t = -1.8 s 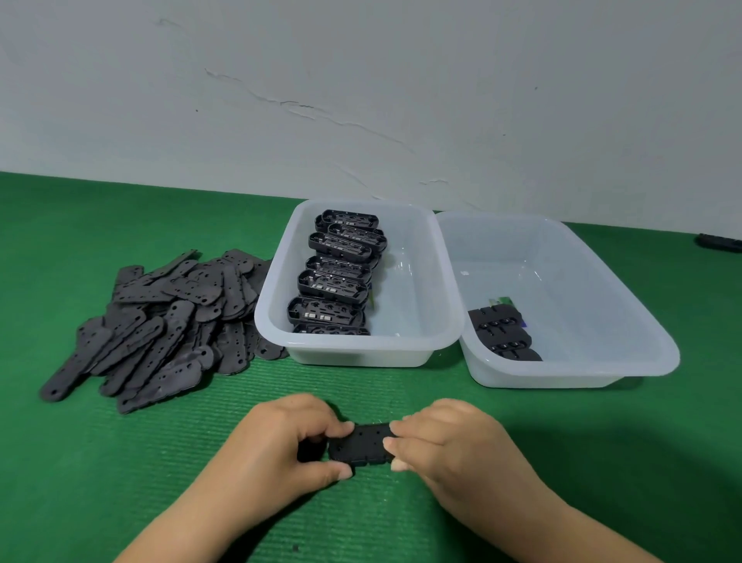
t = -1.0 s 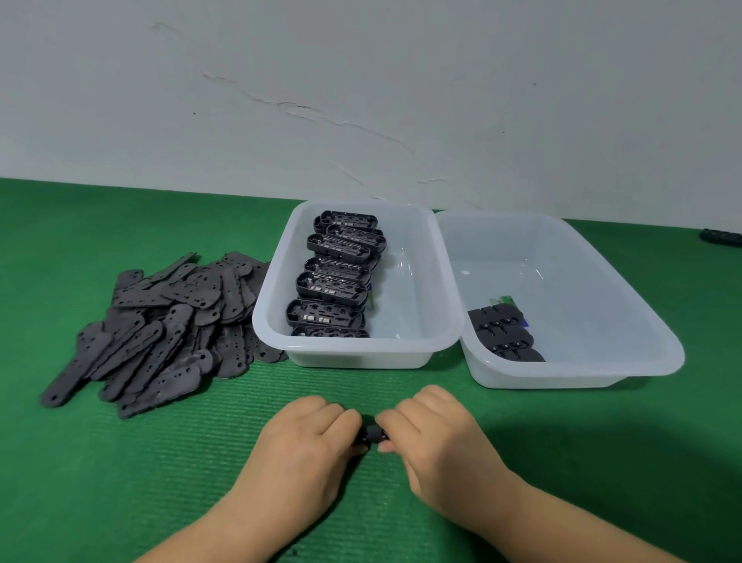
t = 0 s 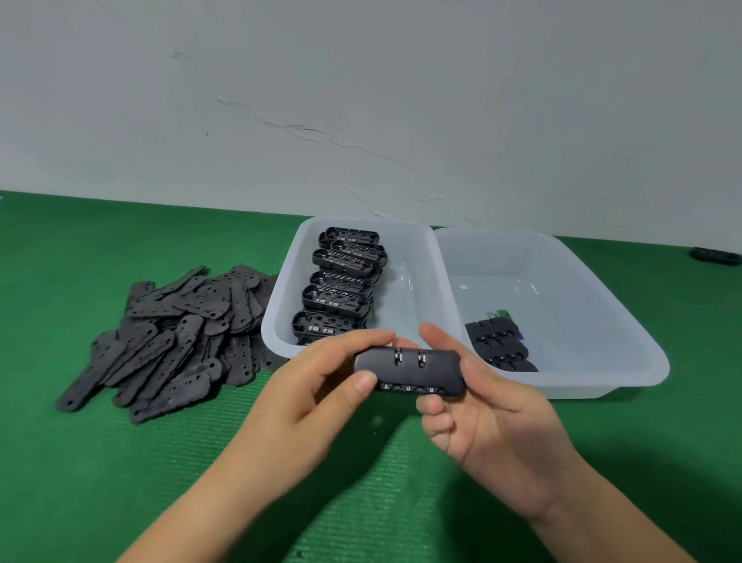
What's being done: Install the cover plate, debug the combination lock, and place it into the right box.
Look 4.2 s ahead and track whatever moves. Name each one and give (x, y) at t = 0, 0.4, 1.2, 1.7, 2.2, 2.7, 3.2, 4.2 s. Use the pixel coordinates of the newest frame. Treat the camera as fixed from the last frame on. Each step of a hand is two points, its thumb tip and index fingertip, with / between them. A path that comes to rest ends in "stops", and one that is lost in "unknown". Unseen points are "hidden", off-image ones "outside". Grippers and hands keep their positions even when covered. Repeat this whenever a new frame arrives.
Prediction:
black combination lock: (409, 370) (418, 370) (419, 373) (416, 378) (417, 374) (424, 344) (441, 301) (440, 305)
left hand: (381, 378)/(397, 333) (404, 392)/(406, 319) (416, 416)/(416, 350) (414, 418)/(412, 364) (414, 408)/(412, 354) (412, 377)/(418, 310) (434, 335)/(440, 268) (448, 353)/(433, 281)
right hand: (459, 371)/(414, 336) (476, 381)/(444, 339) (485, 383)/(444, 342) (480, 389)/(441, 347) (486, 388)/(444, 347) (507, 352)/(457, 312) (545, 306)/(480, 269) (542, 313)/(474, 272)

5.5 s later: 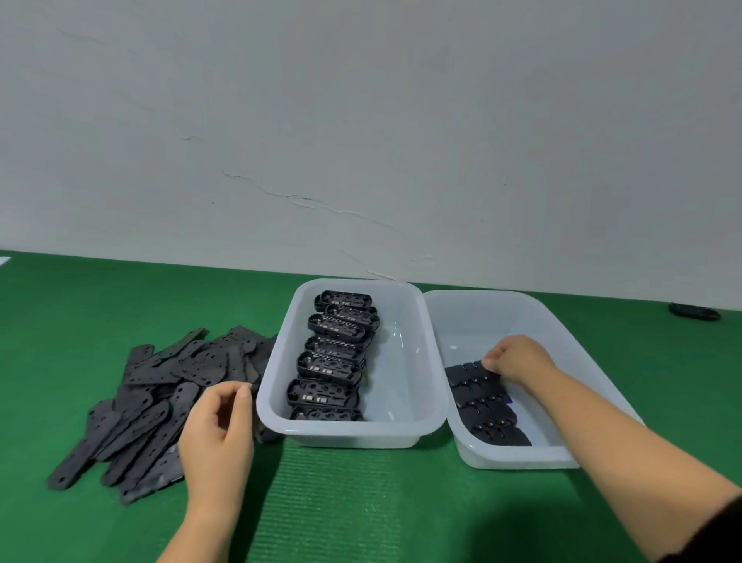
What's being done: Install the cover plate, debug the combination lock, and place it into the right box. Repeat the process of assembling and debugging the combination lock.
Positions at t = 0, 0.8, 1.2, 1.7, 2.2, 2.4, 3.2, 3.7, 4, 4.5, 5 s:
black combination lock: (329, 368) (326, 366) (335, 362) (365, 406) (387, 414) (388, 413) (385, 423) (387, 426) (386, 429) stops
left hand: (244, 390)/(255, 393) (252, 397)/(261, 401) (227, 386)/(235, 384) (359, 445)/(347, 383) (383, 461)/(375, 379) (384, 462)/(381, 382) (383, 466)/(385, 387) (384, 466)/(374, 339) (384, 460)/(366, 327) (382, 462)/(360, 319) (383, 458)/(358, 311)
right hand: (484, 364)/(487, 365) (337, 374)/(347, 363) (353, 372)/(361, 368) (404, 420)/(415, 412) (417, 440)/(414, 382) (419, 433)/(421, 379) (417, 446)/(420, 386) (418, 449)/(420, 387) (418, 455)/(418, 388) stops

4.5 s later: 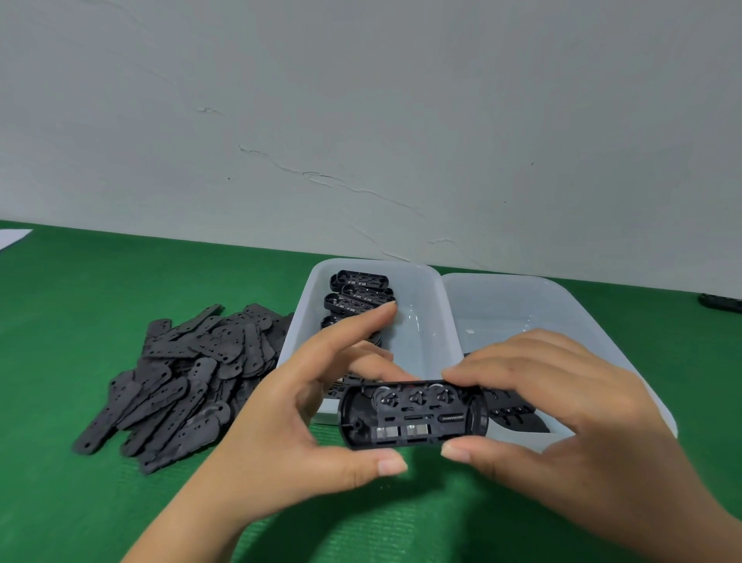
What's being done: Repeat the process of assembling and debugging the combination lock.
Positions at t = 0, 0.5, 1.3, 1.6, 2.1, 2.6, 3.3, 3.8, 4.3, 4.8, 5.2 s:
black combination lock: (413, 414) (414, 415) (411, 420) (408, 422) (407, 423) (410, 421) (403, 508) stops
black perforated cover plate: hidden hidden hidden hidden hidden hidden hidden hidden hidden (232, 354) (404, 378)
left hand: (410, 444)/(387, 297) (411, 439)/(385, 289) (413, 437)/(388, 290) (409, 443)/(387, 295) (410, 446)/(386, 296) (410, 449)/(391, 297) (246, 389)/(240, 359) (232, 394)/(228, 377) (249, 373)/(219, 355) (217, 355)/(214, 357) (376, 376)/(386, 362)
right hand: (444, 442)/(443, 372) (446, 443)/(445, 375) (441, 449)/(437, 378) (440, 450)/(435, 383) (440, 450)/(435, 383) (439, 448)/(435, 382) (402, 534)/(396, 502) (405, 509)/(397, 484) (406, 499)/(397, 482) (420, 463)/(407, 451) (418, 373)/(404, 364)

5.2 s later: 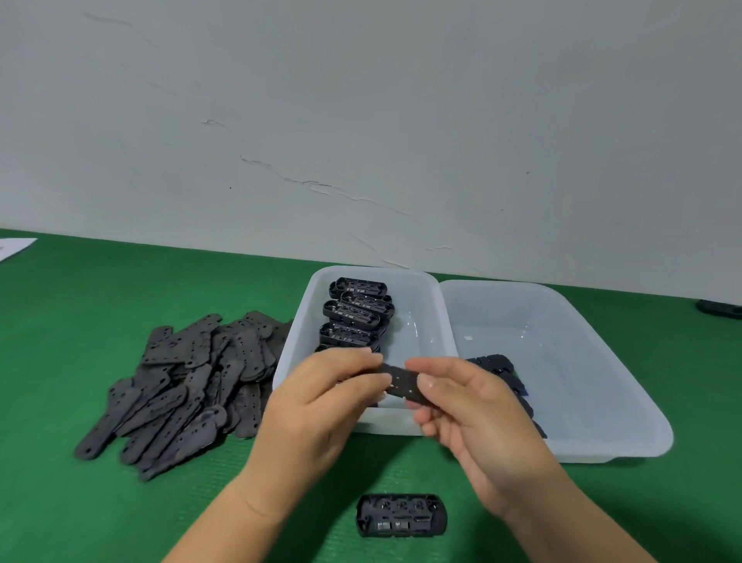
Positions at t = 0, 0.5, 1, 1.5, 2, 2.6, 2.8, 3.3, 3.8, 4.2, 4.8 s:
black perforated cover plate: (400, 383) (409, 386) (416, 405) (442, 393) (421, 441) (401, 511) stops
left hand: (372, 381)/(382, 368) (394, 406)/(385, 363) (396, 428)/(381, 387) (415, 395)/(423, 384) (399, 418)/(402, 426) (381, 551)/(390, 467) (378, 549)/(390, 470) (380, 549)/(389, 489) (376, 549)/(383, 508) (398, 511)/(388, 497) (399, 540)/(392, 510)
right hand: (413, 379)/(400, 370) (429, 385)/(424, 375) (463, 402)/(446, 405) (418, 415)/(424, 426) (453, 439)/(451, 437) (424, 500)/(429, 513) (416, 502)/(424, 514) (421, 497)/(431, 513) (407, 535)/(420, 513) (411, 526)/(416, 506) (403, 547)/(417, 518)

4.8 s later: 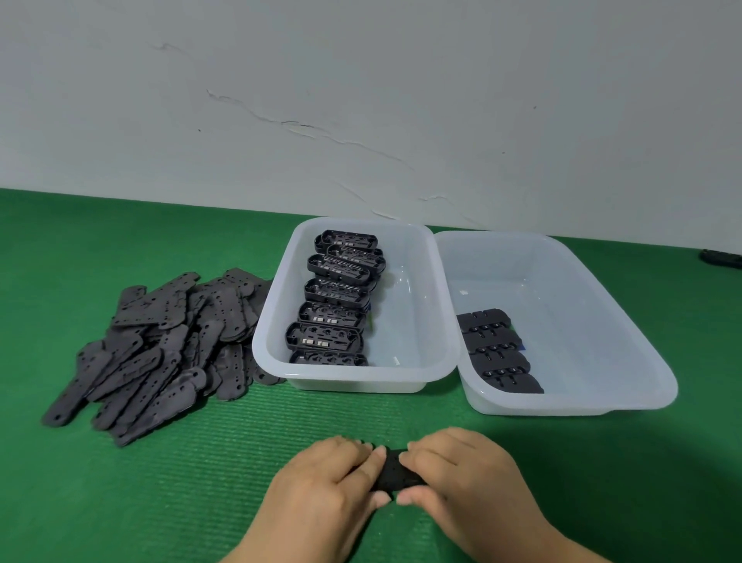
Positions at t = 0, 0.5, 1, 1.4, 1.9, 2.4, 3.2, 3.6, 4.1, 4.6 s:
black combination lock: (392, 472) (383, 474) (384, 476) (386, 473) (388, 465) (385, 456) (415, 378) (426, 372) (447, 385) (447, 389)
left hand: (390, 497)/(383, 467) (384, 498)/(392, 450) (372, 502)/(385, 445) (379, 508)/(386, 465) (375, 462)/(369, 460) (381, 478)/(381, 457) (377, 342)/(372, 380) (433, 399)/(434, 326) (437, 401)/(451, 320) (441, 402)/(460, 340)
right hand: (395, 503)/(409, 474) (396, 461)/(395, 444) (406, 490)/(408, 484) (398, 492)/(404, 465) (386, 478)/(403, 466) (389, 486)/(402, 465) (421, 370)/(428, 375) (482, 350)/(428, 321) (528, 383)/(473, 329) (533, 392)/(493, 335)

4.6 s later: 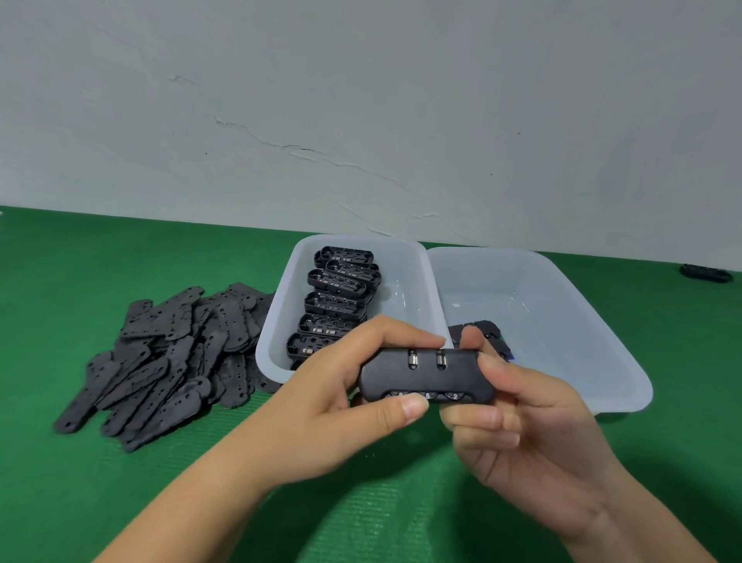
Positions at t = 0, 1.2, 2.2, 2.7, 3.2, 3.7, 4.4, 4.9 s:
black combination lock: (427, 376) (420, 381) (416, 378) (416, 377) (417, 378) (415, 373) (404, 382) (406, 377)
left hand: (428, 398)/(444, 343) (432, 411)/(435, 350) (436, 416)/(433, 352) (438, 413)/(434, 352) (440, 414)/(436, 352) (446, 430)/(436, 346) (452, 424)/(437, 351) (451, 417)/(437, 348)
right hand: (502, 383)/(472, 338) (479, 376)/(459, 341) (484, 385)/(460, 343) (490, 385)/(459, 342) (488, 387)/(457, 346) (492, 391)/(455, 344) (477, 398)/(439, 351) (485, 396)/(447, 346)

